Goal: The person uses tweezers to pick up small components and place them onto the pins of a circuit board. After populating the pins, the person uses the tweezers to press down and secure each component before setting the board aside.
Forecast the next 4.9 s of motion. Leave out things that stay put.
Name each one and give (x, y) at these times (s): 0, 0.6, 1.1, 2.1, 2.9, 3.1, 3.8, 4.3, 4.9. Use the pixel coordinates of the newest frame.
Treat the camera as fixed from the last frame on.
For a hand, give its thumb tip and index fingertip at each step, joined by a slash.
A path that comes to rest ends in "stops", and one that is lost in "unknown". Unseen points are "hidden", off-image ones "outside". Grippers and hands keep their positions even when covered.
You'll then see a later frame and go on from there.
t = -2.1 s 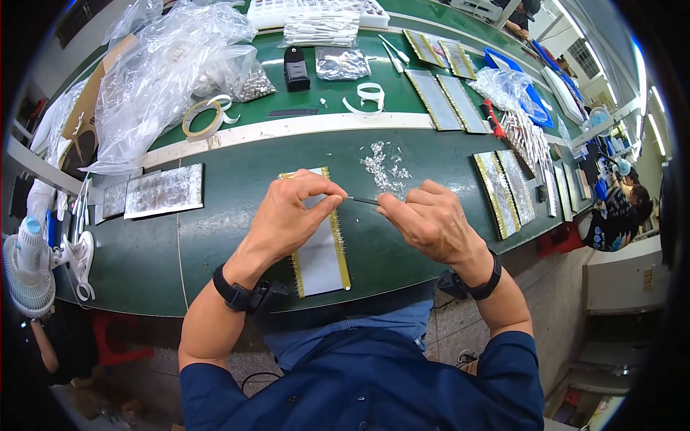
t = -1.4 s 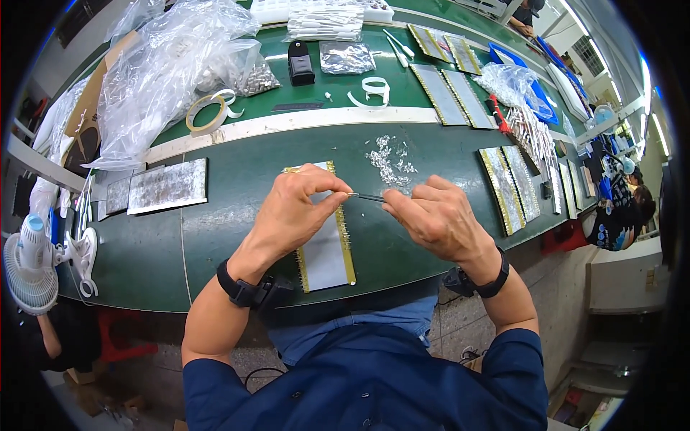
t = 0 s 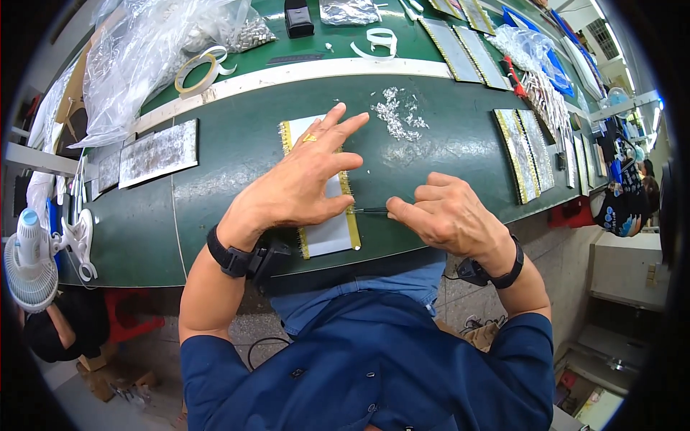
black tweezers: (377, 210) (377, 211) (389, 201) (427, 108) (402, 180) (386, 204) (378, 211) (378, 209) (373, 155)
left hand: (342, 198)/(354, 169) (347, 209)/(347, 180) (346, 217)/(345, 189) (350, 199)/(339, 179) (349, 191)/(351, 164) (347, 196)/(346, 171) (346, 204)/(346, 177) (349, 211)/(351, 178) (367, 206)/(373, 172)
right hand: (399, 220)/(399, 210) (399, 222)/(398, 210) (405, 205)/(408, 197) (434, 115)/(445, 115) (418, 179)/(420, 174) (404, 208)/(406, 201) (396, 217)/(397, 208) (394, 214)/(396, 207) (400, 178)/(372, 150)

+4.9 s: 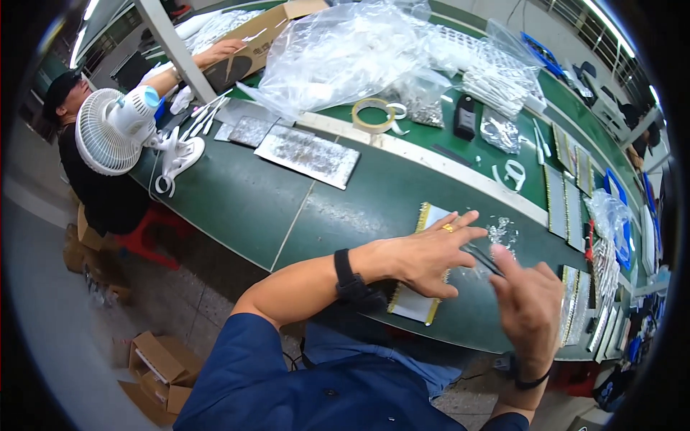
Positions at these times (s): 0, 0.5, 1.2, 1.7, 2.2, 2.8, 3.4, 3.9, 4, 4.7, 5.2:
black tweezers: (486, 262) (355, 338) hidden hidden hidden (493, 218) (487, 232) (508, 267) (502, 276) (499, 283) (479, 288)
left hand: (446, 294)/(463, 272) (450, 286)/(459, 264) (457, 264)/(452, 247) unknown
right hand: (492, 285)/(490, 259) (392, 365)/(375, 365) (607, 370)/(617, 378) unknown

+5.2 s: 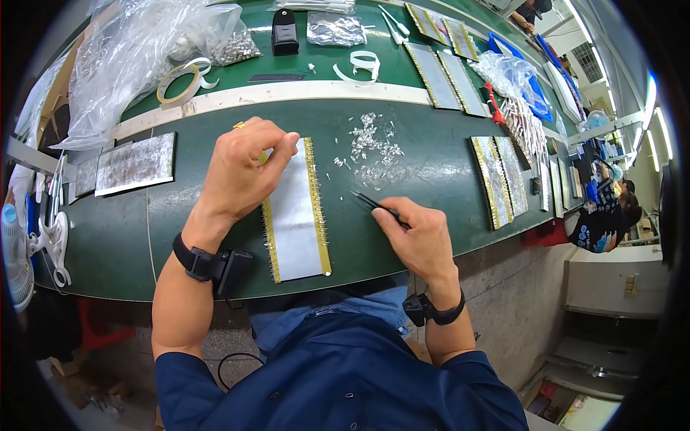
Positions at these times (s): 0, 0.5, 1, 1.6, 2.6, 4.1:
black tweezers: (377, 206) (351, 199) (375, 200) (357, 179) (356, 175) (357, 244)
left hand: (296, 140)/(287, 151) (296, 139)/(288, 149) (296, 141)/(288, 151) (298, 142)/(284, 153) (304, 146)/(290, 156) (309, 219)/(311, 184)
right hand: (378, 209)/(385, 200) (351, 205)/(356, 196) (373, 204)/(379, 195) (365, 186)/(367, 174) (369, 182)/(368, 172) (379, 247)/(367, 237)

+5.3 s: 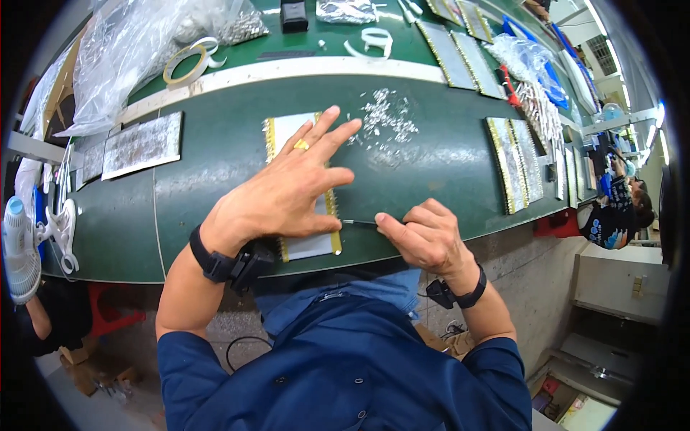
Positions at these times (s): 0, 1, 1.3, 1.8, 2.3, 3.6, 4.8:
black tweezers: (369, 223) (397, 175) (370, 227) (364, 231) (362, 231) (414, 158) (383, 180)
left hand: (331, 222)/(333, 187) (334, 217)/(334, 178) (329, 207)/(326, 173) (327, 214)/(325, 179) (334, 222)/(342, 182) (343, 214)/(321, 182) (344, 176)/(327, 178)
right hand: (392, 227)/(381, 216) (407, 187)/(408, 179) (389, 230)/(382, 219) (391, 237)/(375, 225) (392, 238)/(373, 223) (417, 167)/(419, 158) (397, 187)/(395, 177)

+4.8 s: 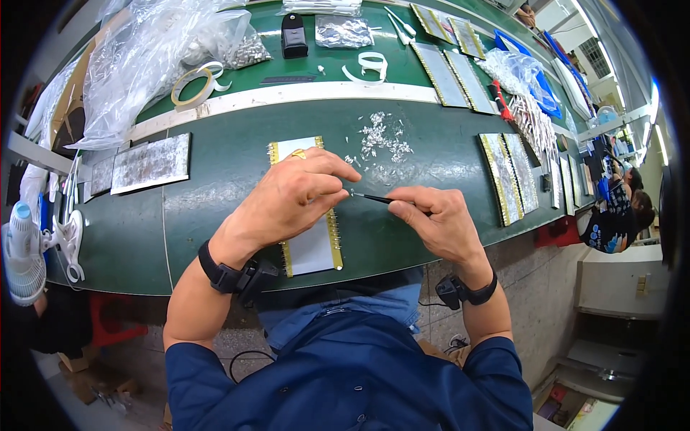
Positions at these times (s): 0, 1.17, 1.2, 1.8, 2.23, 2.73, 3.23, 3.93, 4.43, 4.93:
black tweezers: (379, 199) (377, 202) (377, 203) (370, 245) (363, 245) (361, 247) (361, 245) (408, 205) (426, 165) (429, 168)
left hand: (342, 197)/(326, 199) (343, 200)/(336, 207) (343, 200)/(336, 206) (333, 226)/(329, 199) (330, 239)/(330, 208) (332, 248)/(336, 213) (332, 244)/(337, 210) (331, 248)/(341, 218) (338, 242)/(340, 215) (331, 216)/(330, 189)
right hand: (393, 206)/(391, 196) (390, 214)/(389, 203) (391, 214)/(390, 204) (389, 247)/(386, 238) (383, 249)/(380, 241) (381, 251)/(379, 242) (380, 247)/(377, 240) (412, 213)/(412, 204) (431, 171)/(433, 163) (435, 173)/(435, 165)

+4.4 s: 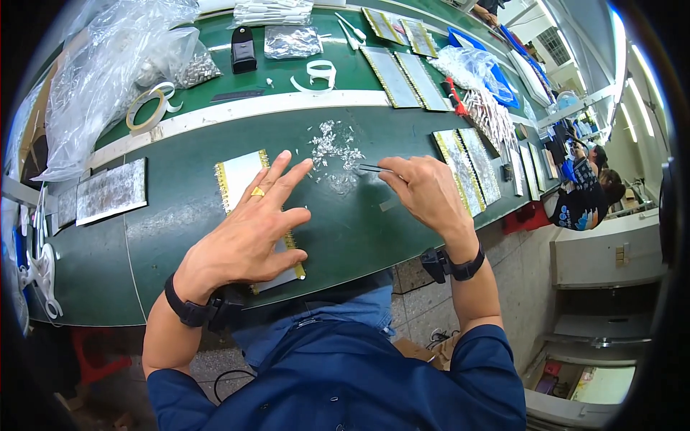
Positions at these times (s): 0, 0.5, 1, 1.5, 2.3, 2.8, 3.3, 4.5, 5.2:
black tweezers: (379, 169) (383, 172) (383, 170) (385, 172) (376, 177) (370, 187) (360, 193) (321, 215) (316, 207)
silver board with yellow pin-lined edges: (260, 222) (260, 222) (258, 217) (249, 172) stops
left hand: (298, 255)/(296, 228) (288, 230)/(283, 203) (272, 282)/(259, 253) (281, 203)/(278, 176) (277, 178)/(270, 181) (282, 181)/(272, 184) (281, 182)/(273, 184) (273, 190)/(267, 160) (273, 198)/(265, 173)
right hand: (385, 175)/(387, 166) (390, 176)/(389, 168) (386, 175)/(385, 166) (389, 178)/(389, 170) (383, 182)/(381, 173) (379, 193)/(381, 190) (362, 201)/(371, 201) (332, 219)/(333, 214) (331, 215)/(324, 203)

